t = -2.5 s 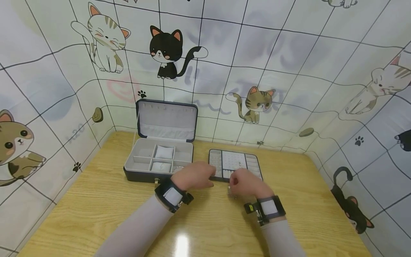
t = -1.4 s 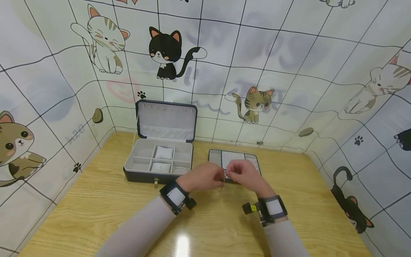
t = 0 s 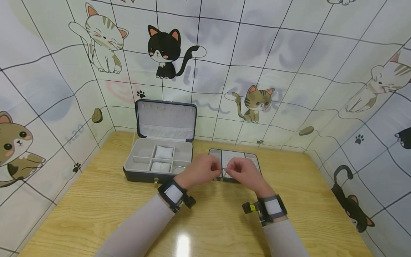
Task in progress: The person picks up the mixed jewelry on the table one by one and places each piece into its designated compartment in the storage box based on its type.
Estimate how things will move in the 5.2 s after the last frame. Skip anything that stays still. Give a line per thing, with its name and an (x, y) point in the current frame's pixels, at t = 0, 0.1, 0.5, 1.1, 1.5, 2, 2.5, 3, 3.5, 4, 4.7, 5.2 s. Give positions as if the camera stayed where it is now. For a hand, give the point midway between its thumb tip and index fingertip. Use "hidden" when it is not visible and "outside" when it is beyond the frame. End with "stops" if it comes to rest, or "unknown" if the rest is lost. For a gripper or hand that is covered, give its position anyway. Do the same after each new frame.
thin silver necklace: (222, 175) (222, 175) (222, 173) (218, 175) (218, 174) (217, 174) (217, 174) (216, 172) (214, 167) (210, 164) (192, 154) (184, 150)
left hand: (223, 173) (223, 173) (223, 167) (224, 163) (224, 164) (221, 163) (221, 164) (219, 160) (217, 156) (213, 152) (195, 140) (185, 136)
right hand: (230, 172) (229, 172) (229, 171) (227, 173) (223, 175) (222, 172) (224, 168) (223, 169) (223, 170) (216, 175) (202, 162) (198, 141)

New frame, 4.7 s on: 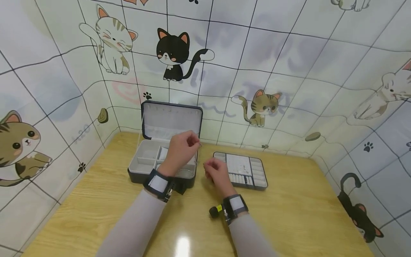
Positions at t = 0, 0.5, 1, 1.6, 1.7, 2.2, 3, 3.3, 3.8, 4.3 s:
thin silver necklace: (198, 157) (190, 153) (186, 151) (185, 150) (185, 151) (184, 150) (185, 150) (183, 150) (183, 137) (189, 127)
left hand: (201, 143) (191, 138) (187, 136) (187, 137) (187, 137) (187, 136) (187, 137) (185, 135) (185, 124) (191, 115)
right hand: (207, 165) (203, 143) (197, 135) (197, 133) (197, 133) (198, 133) (198, 136) stops

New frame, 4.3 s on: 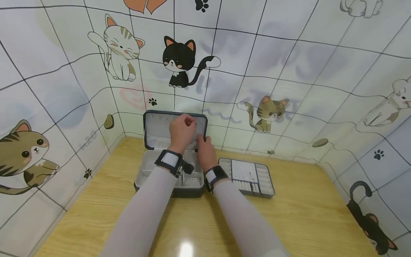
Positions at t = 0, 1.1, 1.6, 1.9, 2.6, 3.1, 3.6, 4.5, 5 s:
left hand: (197, 121) (196, 118) (197, 117) (198, 117) (197, 121) (191, 133) (193, 141) (198, 146) (216, 157)
right hand: (201, 141) (201, 142) (201, 142) (201, 143) (202, 142) (202, 143) (201, 141) (209, 148) (233, 159)

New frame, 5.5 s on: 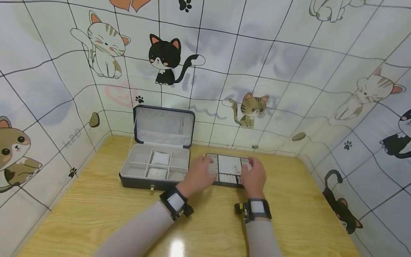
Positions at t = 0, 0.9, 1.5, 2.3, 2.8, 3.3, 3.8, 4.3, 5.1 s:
gray jewelry tray with compartments: (230, 171) (231, 170) (230, 170) (231, 171) (232, 171) (234, 166) (235, 164) (232, 161) (225, 155)
left hand: (217, 168) (215, 172) (213, 175) (214, 177) (215, 176) (214, 169) (213, 166) (209, 160) (199, 152)
right hand: (250, 162) (256, 171) (255, 173) (255, 173) (258, 172) (260, 170) (265, 165) (262, 163) (254, 158)

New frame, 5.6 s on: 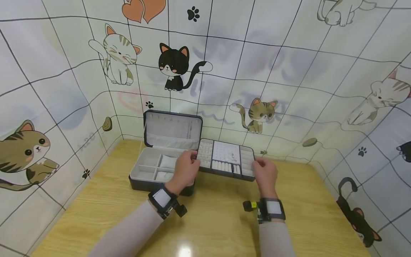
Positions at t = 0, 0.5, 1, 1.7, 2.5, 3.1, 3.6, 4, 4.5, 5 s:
gray jewelry tray with compartments: (226, 159) (217, 158) (208, 158) (192, 156) (180, 157) (172, 158) (169, 158) (168, 160) stops
left hand: (200, 156) (190, 155) (181, 155) (164, 153) (152, 152) (144, 153) (140, 153) (139, 155) (138, 159) (135, 160)
right hand: (258, 160) (249, 160) (240, 161) (224, 158) (210, 163) (202, 165) (197, 166) stops

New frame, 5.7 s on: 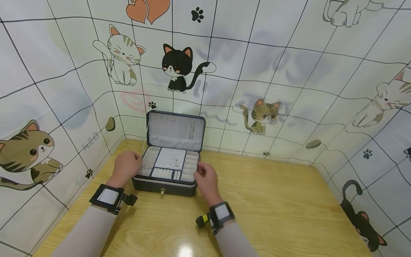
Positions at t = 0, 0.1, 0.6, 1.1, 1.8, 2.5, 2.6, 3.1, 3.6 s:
left hand: (139, 163) (140, 164) (147, 167) (148, 167) (146, 162) (145, 141) stops
right hand: (199, 168) (199, 168) (197, 171) (198, 171) (199, 168) (206, 154) stops

